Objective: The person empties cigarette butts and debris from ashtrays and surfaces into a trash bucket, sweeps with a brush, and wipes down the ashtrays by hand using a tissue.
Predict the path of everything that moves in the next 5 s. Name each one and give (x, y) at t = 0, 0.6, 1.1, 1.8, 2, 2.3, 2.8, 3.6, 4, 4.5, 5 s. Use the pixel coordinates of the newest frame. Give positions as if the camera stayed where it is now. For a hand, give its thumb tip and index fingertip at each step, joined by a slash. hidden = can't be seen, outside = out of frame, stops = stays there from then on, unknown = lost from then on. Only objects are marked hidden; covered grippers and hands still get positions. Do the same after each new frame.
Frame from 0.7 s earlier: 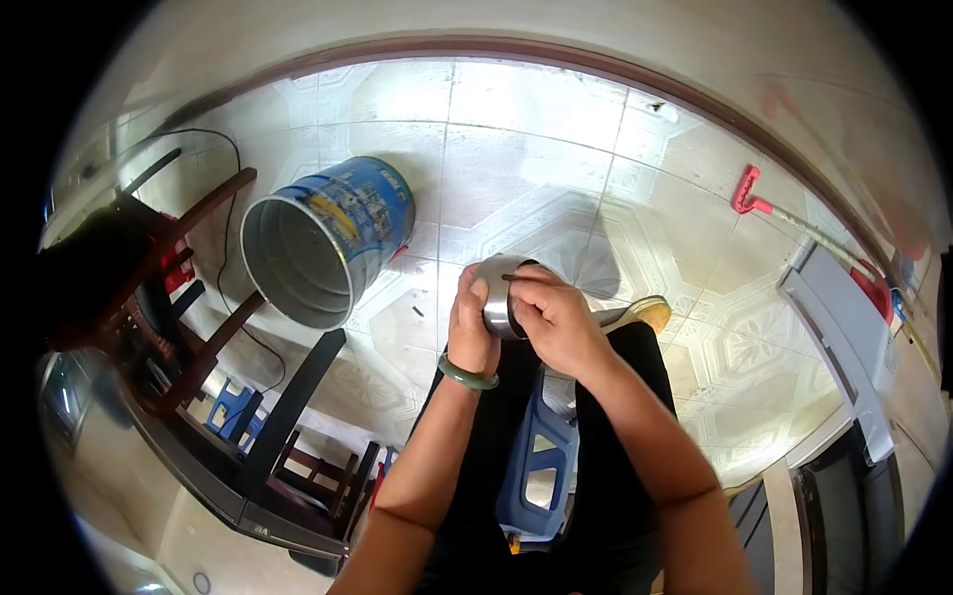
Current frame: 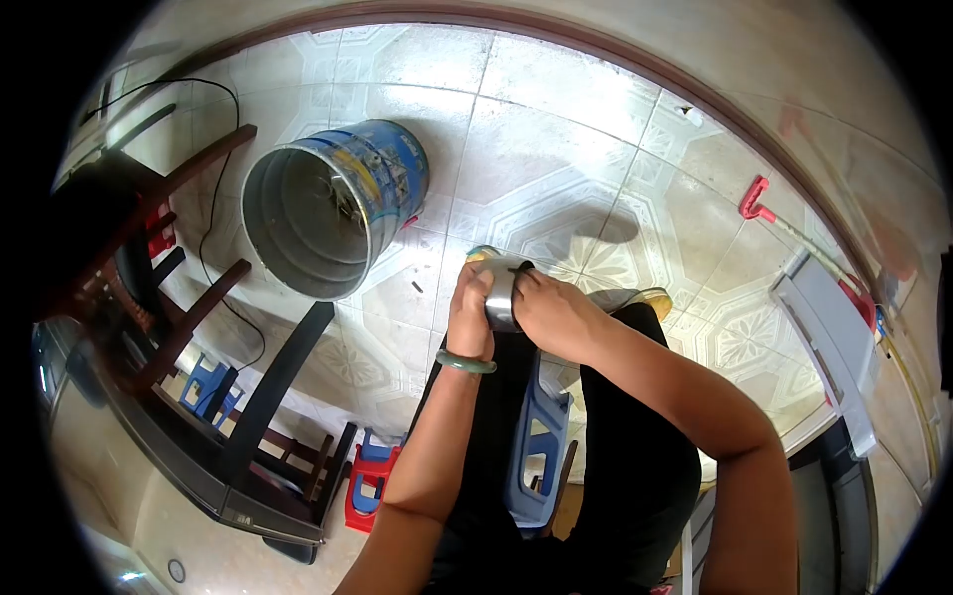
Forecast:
round stainless steel ashtray: (503, 295) (367, 301) (352, 302) (403, 295) (406, 295) (416, 305) (424, 300) (417, 310) (437, 310) (401, 399) (347, 576)
crumpled soiled white tissue: hidden (453, 315) (370, 223) (370, 223) (370, 223) (370, 223) (370, 223) (370, 223) (370, 223) (370, 223) hidden
small white tissue scrap: (691, 115) (691, 115) (691, 115) (691, 115) (691, 115) (676, 112) (539, 100) (437, 115) (324, 237) hidden hidden
blue metal trash bucket: (331, 211) (331, 211) (331, 211) (331, 211) (331, 211) (331, 211) (331, 211) (331, 211) (331, 211) (329, 214) (469, 293)
left hand: (478, 272)/(495, 259) (325, 314)/(362, 264) (323, 321)/(342, 286) (364, 305)/(391, 273) (364, 305)/(391, 273) (372, 313)/(398, 283) (380, 305)/(414, 277) (377, 316)/(410, 288) (397, 317)/(424, 290) (344, 398)/(394, 333) (281, 579)/(321, 524)
right hand: (525, 313)/(522, 303) (397, 307)/(378, 305) (342, 226)/(341, 214) (403, 169)/(407, 157) (440, 177)/(436, 164) (653, 111)/(666, 104) (546, 124)/(538, 117) (431, 123)/(431, 120) (335, 192)/(329, 174) (380, 256)/(380, 257) (473, 342)/(460, 344)

